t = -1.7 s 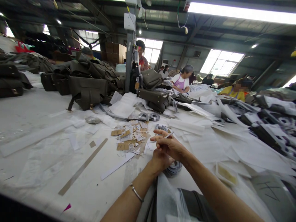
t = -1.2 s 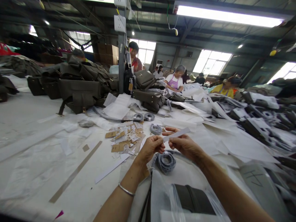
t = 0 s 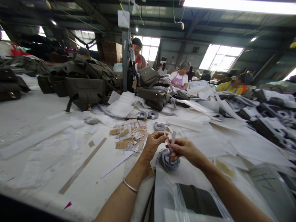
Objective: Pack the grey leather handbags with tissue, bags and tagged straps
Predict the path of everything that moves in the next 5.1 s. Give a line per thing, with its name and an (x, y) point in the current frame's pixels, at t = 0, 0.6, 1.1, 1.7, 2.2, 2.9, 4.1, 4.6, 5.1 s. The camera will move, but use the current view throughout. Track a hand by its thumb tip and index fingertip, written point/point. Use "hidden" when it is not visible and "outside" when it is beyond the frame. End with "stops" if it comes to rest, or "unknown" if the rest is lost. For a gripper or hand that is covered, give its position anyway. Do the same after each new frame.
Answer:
white paper strip: (173, 143) (181, 147) (173, 157) (169, 148) (169, 147) (169, 145) (180, 156) (179, 156) (179, 164)
coiled grey strap: (170, 160) (170, 160) (170, 161) (172, 159) (170, 158) (171, 165) (179, 174) (181, 171) (179, 171)
left hand: (168, 136)/(168, 135) (168, 145)/(165, 139) (166, 153)/(168, 150) (167, 150)/(170, 149) (166, 141)/(164, 150) (172, 149)/(168, 153) (182, 164)/(177, 158) (179, 165)/(176, 159) (176, 164)/(176, 158)
right hand: (170, 146)/(167, 145) (180, 147)/(180, 149) (178, 163)/(178, 165) (175, 151)/(174, 153) (172, 151)/(167, 147) (174, 152)/(170, 155) (179, 163)/(185, 162) (180, 159)/(180, 161) (187, 165)/(176, 165)

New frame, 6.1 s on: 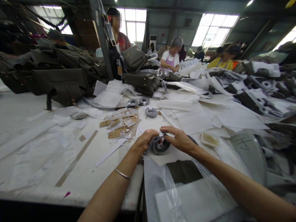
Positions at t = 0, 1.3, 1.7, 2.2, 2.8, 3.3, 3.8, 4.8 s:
coiled grey strap: (160, 144) (160, 140) (160, 140) (163, 141) (161, 144) (159, 144) (162, 141) (164, 137)
wrapped grey handbag: (190, 188) (190, 188) (190, 188) (190, 188) (190, 188) (190, 188) (190, 188) (208, 206)
left hand: (161, 134)/(159, 135) (158, 133)/(158, 132) (160, 133)/(157, 132) (164, 137)/(160, 132) (163, 138)/(160, 134) (158, 132)/(157, 131) (154, 130)/(152, 126) (161, 131)/(158, 129)
right hand: (165, 136)/(160, 131) outside (295, 203)/outside (170, 143)/(176, 140) (164, 138)/(166, 133) (160, 132)/(153, 130) (212, 175)/(219, 185) outside/(230, 212)

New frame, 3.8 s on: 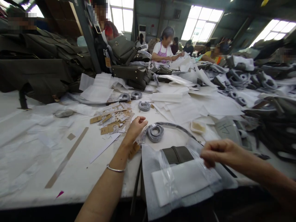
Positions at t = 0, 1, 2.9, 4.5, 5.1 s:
wrapped grey handbag: (184, 173) (197, 182) hidden hidden hidden
grey handbag with gold clasp: (131, 76) (131, 76) (136, 75) (152, 123) (171, 155)
left hand: (148, 122)/(146, 119) (154, 123)/(152, 121) (137, 80)/(137, 72) (106, 96)/(110, 100) (134, 165)/(128, 153)
right hand: (200, 156)/(205, 164) (241, 194)/(214, 184) unknown

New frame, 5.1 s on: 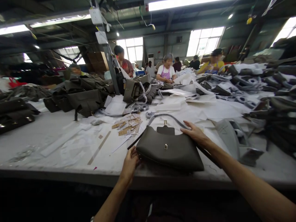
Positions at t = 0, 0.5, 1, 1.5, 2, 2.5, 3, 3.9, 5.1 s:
grey handbag with gold clasp: (169, 150) (166, 144) (164, 151) (163, 149) stops
white foam pad: (173, 102) (173, 102) (173, 102) (173, 102) (173, 102) (173, 102) (169, 106) (174, 118) hidden
left hand: (139, 152)/(136, 146) (155, 156)/(158, 141) (152, 161)/(159, 150) (156, 170)/(153, 149) (162, 159)/(160, 144) (161, 155)/(162, 150) unknown
right hand: (182, 128)/(184, 121) (178, 161)/(168, 144) (176, 161)/(168, 151) (157, 158)/(157, 143) (160, 158)/(157, 143) (169, 112)/(167, 110) (170, 109)/(170, 109) (186, 124)/(182, 120) (187, 97)/(190, 98)

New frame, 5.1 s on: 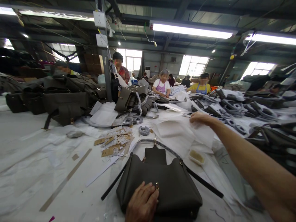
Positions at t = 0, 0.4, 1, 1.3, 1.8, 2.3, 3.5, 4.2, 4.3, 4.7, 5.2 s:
grey handbag with gold clasp: (158, 184) (154, 184) (159, 190) (158, 190) (159, 188) (158, 186) (158, 183) (158, 184) (158, 183) (159, 184) (157, 181)
white tissue sheet: (180, 128) (172, 148) (158, 178) (158, 178) (159, 179) (159, 175) (159, 177) (158, 183) (158, 182) (159, 183) (157, 181)
left hand: (153, 198)/(158, 192) (156, 200)/(161, 194) (154, 212)/(160, 202) outside/(160, 216) (155, 188)/(160, 182) (157, 193)/(156, 194) (157, 174)/(153, 163) (153, 162)/(149, 166) (153, 161)/(148, 165) (151, 163)/(148, 159) (165, 184)/(160, 164)
right hand: (188, 117)/(191, 119) (177, 175)/(167, 172) (172, 205)/(162, 203) (172, 206)/(160, 204) (164, 205)/(164, 209) (157, 190)/(157, 188) (156, 172)/(155, 165) (158, 162)/(163, 168) (158, 161)/(163, 168) (157, 162)/(163, 166) (163, 160)/(162, 159)

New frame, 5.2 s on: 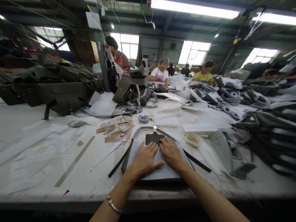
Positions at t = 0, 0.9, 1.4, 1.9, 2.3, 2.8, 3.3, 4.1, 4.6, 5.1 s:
grey handbag with gold clasp: (156, 160) (160, 164) (156, 165) (157, 166) (157, 165) (157, 168) (157, 163) (163, 156) (161, 161) (161, 163)
white tissue sheet: (156, 160) (160, 160) (156, 163) (157, 162) (157, 163) (157, 164) (156, 161) (163, 154) (159, 157) (159, 157)
white foam pad: (199, 128) (199, 128) (199, 128) (199, 128) (199, 128) (199, 128) (199, 128) (191, 113) (157, 161) (156, 162)
left hand: (164, 162)/(159, 146) (165, 165)/(159, 148) (166, 168)/(159, 152) (161, 173)/(158, 167) (157, 177)/(160, 169) (157, 177)/(161, 173) (158, 179)/(164, 170) (165, 173)/(167, 164) (162, 180)/(166, 171) (168, 176)/(169, 157)
right hand: (162, 144)/(161, 143) (155, 132)/(153, 130) (160, 151)/(160, 150) (160, 167)/(156, 164) (159, 168)/(155, 162) (158, 166)/(157, 168) (168, 149)/(166, 150) (195, 117)/(196, 113) (157, 155)/(154, 153) (161, 153)/(158, 155)

